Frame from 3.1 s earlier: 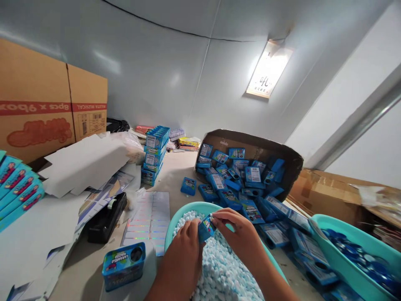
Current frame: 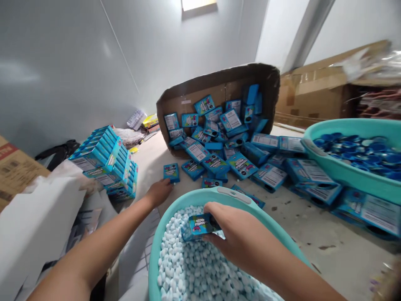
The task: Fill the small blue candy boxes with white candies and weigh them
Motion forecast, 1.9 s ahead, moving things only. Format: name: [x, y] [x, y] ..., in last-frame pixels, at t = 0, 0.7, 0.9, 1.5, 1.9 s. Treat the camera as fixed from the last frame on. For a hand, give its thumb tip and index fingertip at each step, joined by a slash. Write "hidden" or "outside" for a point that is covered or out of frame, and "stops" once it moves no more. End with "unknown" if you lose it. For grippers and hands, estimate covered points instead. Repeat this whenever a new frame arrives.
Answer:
small blue candy box: [200, 227] [201, 225] [200, 226] [197, 243] [193, 252]
left hand: [171, 188]/[172, 190] [172, 191]/[173, 191] [170, 192]/[177, 188] [198, 174]/[201, 175] [202, 178]/[202, 180]
right hand: [209, 233]/[210, 227] [209, 234]/[207, 222] [209, 235]/[206, 223] [218, 269]/[213, 244] [206, 277]/[210, 250]

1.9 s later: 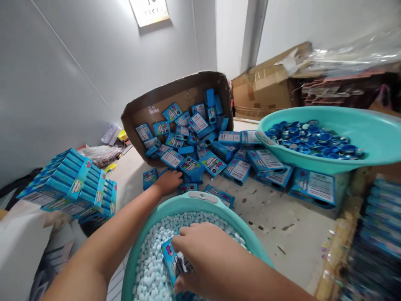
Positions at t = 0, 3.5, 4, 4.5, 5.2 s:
right hand: [174, 290]/[179, 259] [210, 194]/[216, 195] [211, 222]/[211, 210] outside/[140, 282] [144, 244]/[119, 273]

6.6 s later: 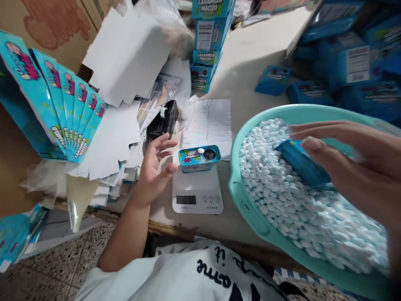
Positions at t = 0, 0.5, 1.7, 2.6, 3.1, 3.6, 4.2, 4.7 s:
blue cardboard display tray: [26, 100] [26, 100] [26, 100] [20, 101] outside [214, 98] [203, 119] [208, 123]
left hand: [176, 165]/[168, 135] [164, 157]/[167, 141] [208, 165]/[201, 154] [68, 140]/[70, 143] [49, 93]/[44, 126] [224, 116]/[207, 120] [205, 140]/[195, 140] [222, 178]/[215, 128]
right hand: [301, 141]/[290, 138] [283, 149]/[274, 147] [292, 145]/[272, 149] [301, 155]/[280, 154] [303, 150]/[279, 148] [303, 149]/[281, 157] [290, 154]/[275, 158] [292, 156]/[277, 162]

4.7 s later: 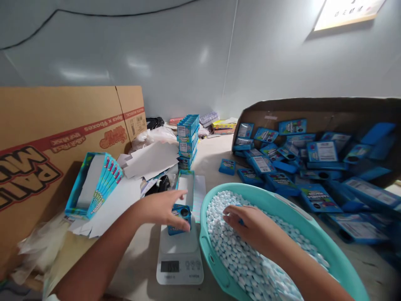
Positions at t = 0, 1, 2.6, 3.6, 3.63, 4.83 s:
small blue candy box: [180, 219] [189, 167] [191, 172] [183, 172] stops
small blue candy box: [241, 221] [241, 208] hidden hidden hidden [181, 218]
left hand: [187, 226]/[187, 195] [188, 170]/[194, 163] [193, 173]/[191, 171] [158, 220]/[165, 218] [160, 220]/[166, 217] [177, 225]/[172, 204]

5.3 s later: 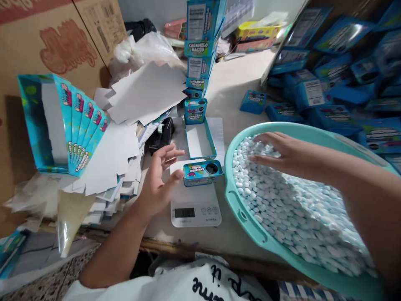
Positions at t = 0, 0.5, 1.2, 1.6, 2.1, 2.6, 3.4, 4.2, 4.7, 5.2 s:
left hand: [182, 171]/[174, 147] [176, 161]/[174, 151] [179, 164]/[179, 160] [177, 164]/[179, 160] [179, 163]/[180, 162] [182, 165]/[181, 162] [179, 164]/[181, 162] [174, 163]/[178, 161] stops

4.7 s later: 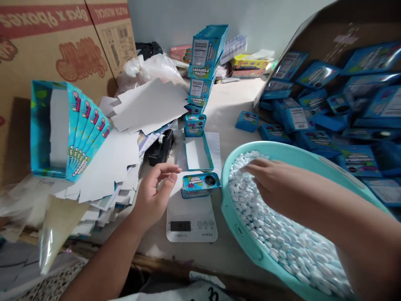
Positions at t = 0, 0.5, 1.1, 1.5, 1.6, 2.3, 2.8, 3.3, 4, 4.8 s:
left hand: [174, 172]/[177, 169] [176, 172]/[178, 169] [178, 173]/[176, 171] [172, 172]/[171, 170] [172, 172]/[172, 170] [177, 172]/[176, 171] [177, 171]/[179, 171] [178, 174]/[181, 175] stops

